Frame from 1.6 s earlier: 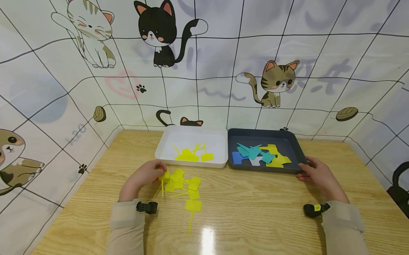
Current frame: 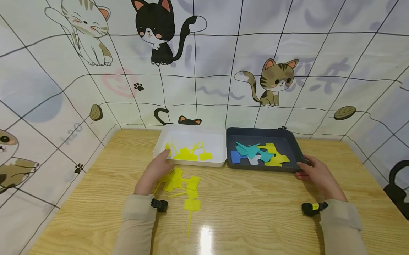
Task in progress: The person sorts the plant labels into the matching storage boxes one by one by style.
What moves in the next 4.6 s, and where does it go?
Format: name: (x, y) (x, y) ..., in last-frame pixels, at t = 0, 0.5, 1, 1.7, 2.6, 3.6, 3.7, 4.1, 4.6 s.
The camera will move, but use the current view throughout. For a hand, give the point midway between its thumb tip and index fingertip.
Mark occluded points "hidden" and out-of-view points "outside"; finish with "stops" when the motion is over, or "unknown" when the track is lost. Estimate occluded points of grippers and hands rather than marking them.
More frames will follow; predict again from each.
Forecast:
yellow T-shaped plant label: (177, 174) (177, 174) (177, 174) (177, 174) (179, 173) (185, 175) (185, 175) (186, 169) (182, 153)
left hand: (173, 156) (178, 158) (180, 163) (174, 153) (181, 173) (184, 177) (184, 177) (185, 168) (183, 155)

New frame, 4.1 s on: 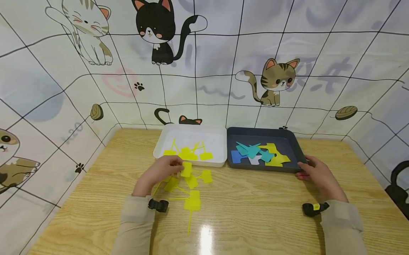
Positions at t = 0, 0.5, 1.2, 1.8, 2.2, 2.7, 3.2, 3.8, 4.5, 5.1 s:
yellow T-shaped plant label: (186, 169) (182, 153) (181, 152) (183, 152) (183, 151) (182, 152) (182, 152) (182, 152) hidden hidden
yellow T-shaped plant label: (191, 182) (191, 182) (191, 182) (191, 182) (191, 182) (191, 182) (191, 182) (194, 180) (197, 169) (197, 150)
left hand: (185, 168) (183, 155) (185, 155) (186, 155) (186, 154) (193, 169) (195, 180) (197, 182) (201, 165) (199, 154)

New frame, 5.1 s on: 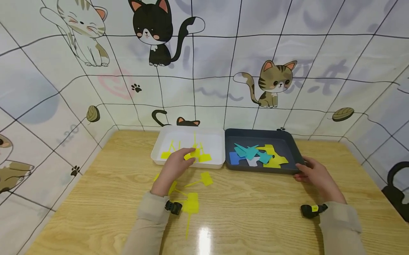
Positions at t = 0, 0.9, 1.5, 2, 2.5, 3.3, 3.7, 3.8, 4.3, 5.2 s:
yellow T-shaped plant label: (206, 179) (206, 179) (206, 179) (206, 179) (206, 179) (208, 182) (211, 182) (213, 183) (213, 174) (207, 158)
left hand: (197, 155) (202, 161) (202, 161) (208, 169) (203, 181) (207, 183) (210, 185) (211, 184) (214, 171) (205, 158)

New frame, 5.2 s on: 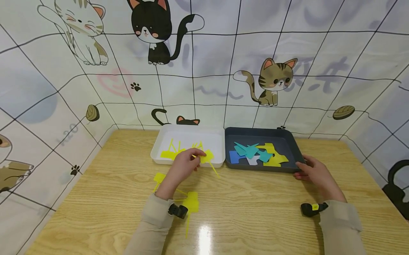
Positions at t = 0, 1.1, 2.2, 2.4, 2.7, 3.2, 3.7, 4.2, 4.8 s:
yellow T-shaped plant label: (207, 157) (195, 156) (203, 156) stops
yellow T-shaped plant label: (192, 196) (192, 196) (192, 196) (192, 196) (192, 196) (195, 196) (195, 195) (196, 180) (185, 145)
left hand: (205, 157) (200, 154) (205, 157) (208, 163) (208, 187) (195, 199) (198, 197) (200, 178) (188, 146)

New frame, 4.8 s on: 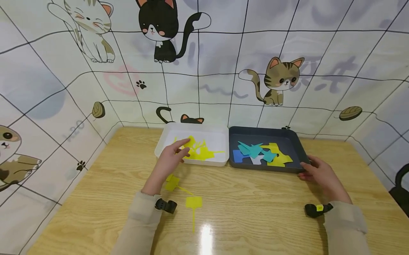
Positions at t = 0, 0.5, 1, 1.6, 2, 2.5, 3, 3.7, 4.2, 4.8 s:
yellow T-shaped plant label: (190, 143) (183, 136) (182, 147) (184, 149) (186, 149) (186, 149) hidden hidden hidden hidden
yellow T-shaped plant label: hidden hidden hidden hidden hidden hidden (166, 174) (168, 174) (171, 174) (182, 153)
left hand: (192, 144) (186, 137) (187, 147) (190, 153) (193, 152) (182, 173) (169, 176) (170, 175) (177, 168) (179, 150)

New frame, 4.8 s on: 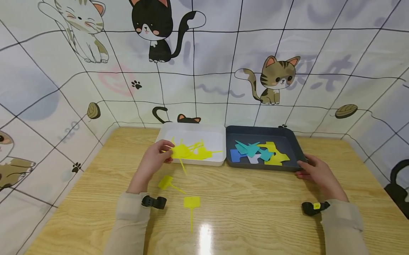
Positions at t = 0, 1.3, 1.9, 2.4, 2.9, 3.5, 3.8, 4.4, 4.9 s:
yellow T-shaped plant label: (178, 153) (171, 140) (173, 146) (180, 146) stops
left hand: (175, 150) (176, 147) (180, 151) (184, 151) (187, 158) (171, 178) (170, 182) (165, 182) (167, 180)

